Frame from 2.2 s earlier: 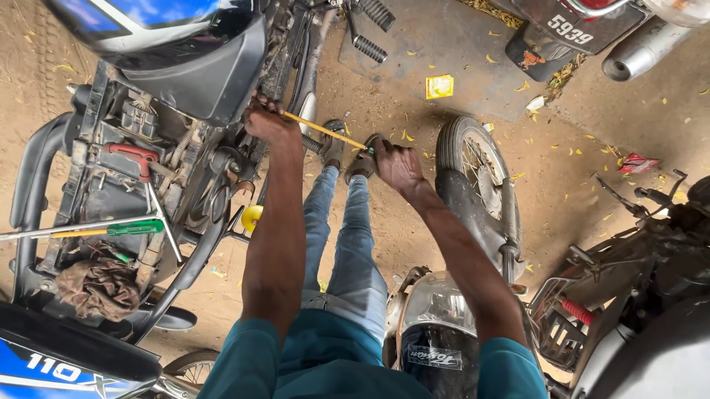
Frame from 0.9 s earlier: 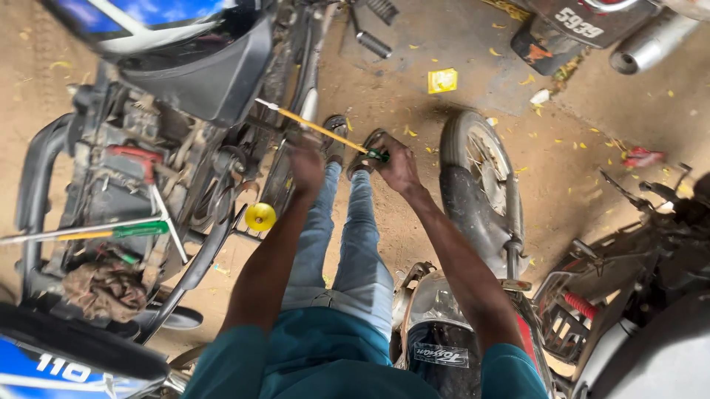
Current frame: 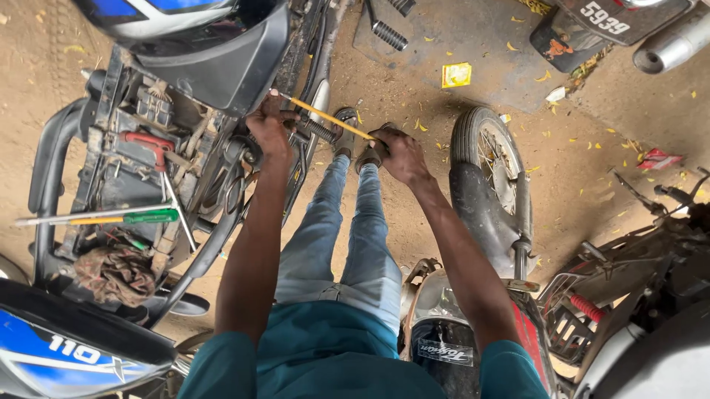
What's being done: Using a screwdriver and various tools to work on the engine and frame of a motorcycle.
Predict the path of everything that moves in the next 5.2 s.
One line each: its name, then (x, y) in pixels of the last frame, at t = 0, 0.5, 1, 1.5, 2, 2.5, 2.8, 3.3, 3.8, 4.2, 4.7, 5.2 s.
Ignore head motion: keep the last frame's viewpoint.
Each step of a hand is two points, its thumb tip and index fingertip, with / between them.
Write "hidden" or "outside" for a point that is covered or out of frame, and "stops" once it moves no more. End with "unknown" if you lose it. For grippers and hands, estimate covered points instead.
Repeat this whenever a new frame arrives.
left hand: (276, 92)/(280, 95) (268, 87)/(269, 82) (261, 86)/(265, 83) (260, 88)/(263, 84) (259, 88)/(261, 84) (261, 91)/(264, 85) (258, 89)/(261, 82) stops
right hand: (374, 144)/(372, 137) (373, 141)/(371, 136) (361, 139)/(360, 135) (357, 134)/(356, 132) (355, 133)/(351, 129) (353, 133)/(355, 127) (349, 128)/(347, 129) (345, 124)/(344, 127) (345, 124)/(344, 123) (341, 130)/(341, 132) (341, 128)/(337, 134) (338, 128)/(335, 129)

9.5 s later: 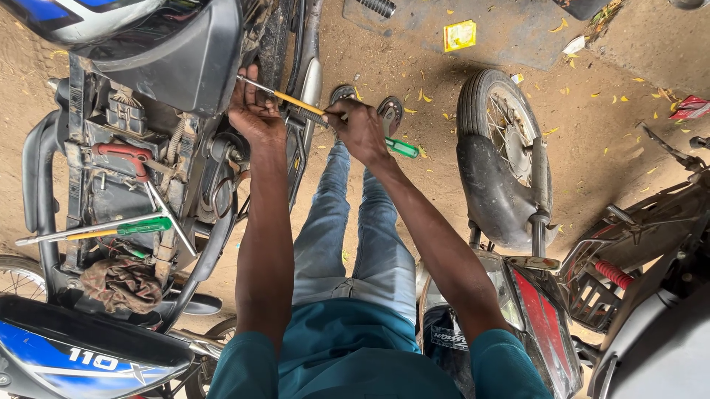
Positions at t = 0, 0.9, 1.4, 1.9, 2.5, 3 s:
long screwdriver with yellow shaft and green handle: (327, 114) (329, 120) (331, 119) (338, 122) (339, 124) (363, 134)
left hand: (240, 87)/(242, 69) (243, 86)/(248, 70) (246, 90)/(250, 72) (248, 86)/(252, 76) (249, 91)/(252, 82) (255, 100)/(258, 92)
right hand: (331, 117)/(329, 114) (336, 122)/(333, 120) (336, 121)/(335, 116) (337, 124)/(339, 118) (339, 127)/(340, 121) (360, 137)/(362, 131)

